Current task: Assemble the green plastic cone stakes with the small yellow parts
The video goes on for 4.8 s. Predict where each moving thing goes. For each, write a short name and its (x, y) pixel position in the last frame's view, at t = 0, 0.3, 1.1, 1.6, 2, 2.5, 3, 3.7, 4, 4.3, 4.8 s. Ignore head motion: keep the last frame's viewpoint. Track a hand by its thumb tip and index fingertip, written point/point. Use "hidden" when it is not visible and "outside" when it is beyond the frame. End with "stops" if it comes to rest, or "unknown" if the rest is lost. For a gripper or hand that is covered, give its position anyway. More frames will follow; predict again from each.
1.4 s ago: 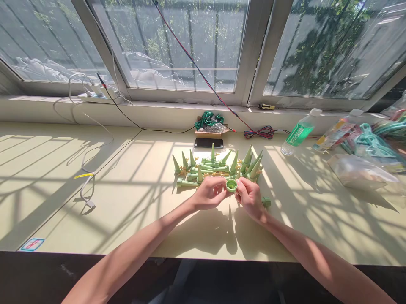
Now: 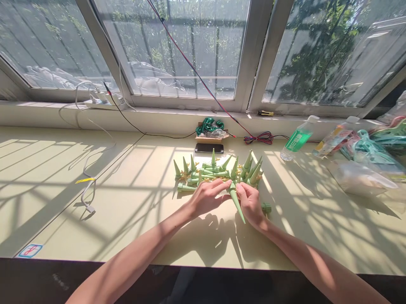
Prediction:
green plastic cone stake: (235, 200) (233, 193) (233, 184) (233, 186) (233, 192) (230, 188) (233, 189) (235, 196) (230, 187) (231, 187) (234, 191)
left hand: (232, 195)/(232, 185) (231, 195)/(229, 191) (232, 191)/(230, 195) (226, 189)/(237, 183) (228, 191)/(235, 184) (234, 194)/(231, 199) (229, 189)/(231, 176) (232, 194)/(230, 188) (234, 192)/(225, 202) (229, 186)/(224, 197) (227, 192)/(234, 185)

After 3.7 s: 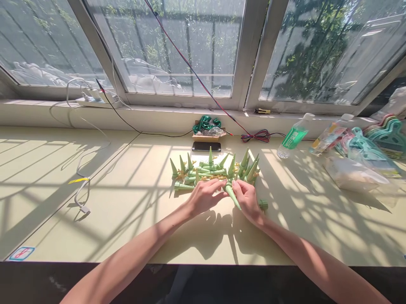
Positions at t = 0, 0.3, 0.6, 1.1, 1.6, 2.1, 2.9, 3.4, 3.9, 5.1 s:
green plastic cone stake: (232, 194) (227, 185) (228, 185) (230, 189) (229, 189) (228, 184) (231, 196) (230, 191) (226, 184) (228, 189)
left hand: (229, 192)/(227, 187) (230, 190)/(222, 200) (226, 184)/(221, 195) (224, 191)/(231, 183) (227, 192)/(223, 197) (232, 193)/(227, 193) (226, 192)/(231, 183) (229, 193)/(224, 191) (228, 186)/(218, 199) (223, 189)/(229, 185)

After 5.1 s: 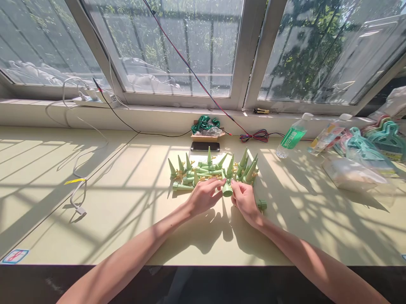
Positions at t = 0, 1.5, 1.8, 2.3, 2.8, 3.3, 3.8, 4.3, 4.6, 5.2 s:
left hand: (222, 189)/(228, 185) (230, 189)/(220, 199) (225, 188)/(226, 172) (226, 190)/(227, 184) (230, 188)/(221, 199) (223, 187)/(226, 180) (226, 193)/(229, 187) (230, 187)/(218, 199) (229, 188)/(224, 189) (224, 191)/(230, 179)

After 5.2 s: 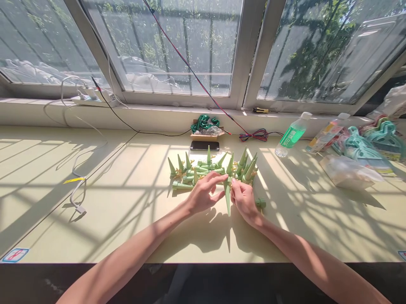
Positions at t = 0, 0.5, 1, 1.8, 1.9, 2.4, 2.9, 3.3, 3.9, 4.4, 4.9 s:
green plastic cone stake: (228, 193) (227, 194) (226, 183) (222, 185) (222, 185) (224, 184) (223, 186) (223, 185) (222, 187) (228, 189) (225, 187)
left hand: (223, 190)/(230, 178) (225, 189)/(224, 183) (228, 190)/(217, 191) (227, 183)/(217, 196) (226, 183)/(218, 196) (227, 183)/(225, 185) (227, 183)/(225, 187) (226, 182)/(223, 190) (223, 180)/(223, 177) (226, 192)/(230, 186) (231, 193)/(227, 182)

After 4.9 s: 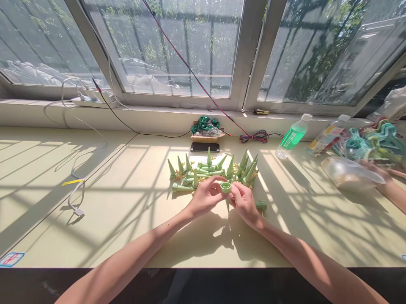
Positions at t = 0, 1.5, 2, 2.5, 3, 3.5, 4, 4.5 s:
left hand: (232, 196)/(228, 185) (225, 191)/(228, 185) (227, 195)/(226, 194) (228, 195)/(225, 200) (231, 191)/(223, 200) (230, 189)/(219, 198) (226, 184)/(223, 193) (226, 183)/(224, 194)
right hand: (230, 186)/(235, 198) (231, 182)/(235, 196) (231, 185)/(235, 197) (230, 186)/(237, 197) (230, 186)/(237, 197) (228, 187)/(236, 198) (226, 187)/(233, 198) (222, 192)/(234, 201)

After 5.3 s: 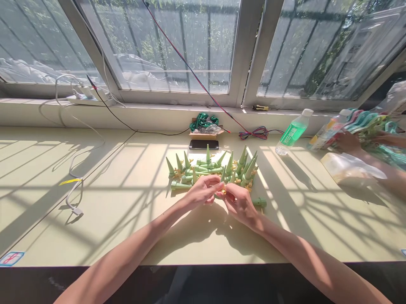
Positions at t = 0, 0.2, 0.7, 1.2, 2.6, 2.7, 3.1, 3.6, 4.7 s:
green plastic cone stake: (221, 183) (221, 183) (216, 178) (216, 185) (215, 189) (215, 189) (215, 189) (215, 189) hidden
left hand: (227, 185)/(222, 190) (226, 183)/(221, 190) (223, 179)/(217, 178) (223, 189)/(219, 190) (207, 192)/(206, 194) (207, 194)/(206, 195) (204, 196)/(205, 197) (206, 185)/(207, 188) (219, 188)/(225, 184)
right hand: (220, 192)/(226, 202) (220, 193)/(226, 202) (225, 186)/(234, 198) (236, 182)/(234, 197) (231, 183)/(231, 197) (231, 183)/(230, 197) (229, 184)/(230, 198) (229, 184)/(230, 197) (227, 187)/(223, 189)

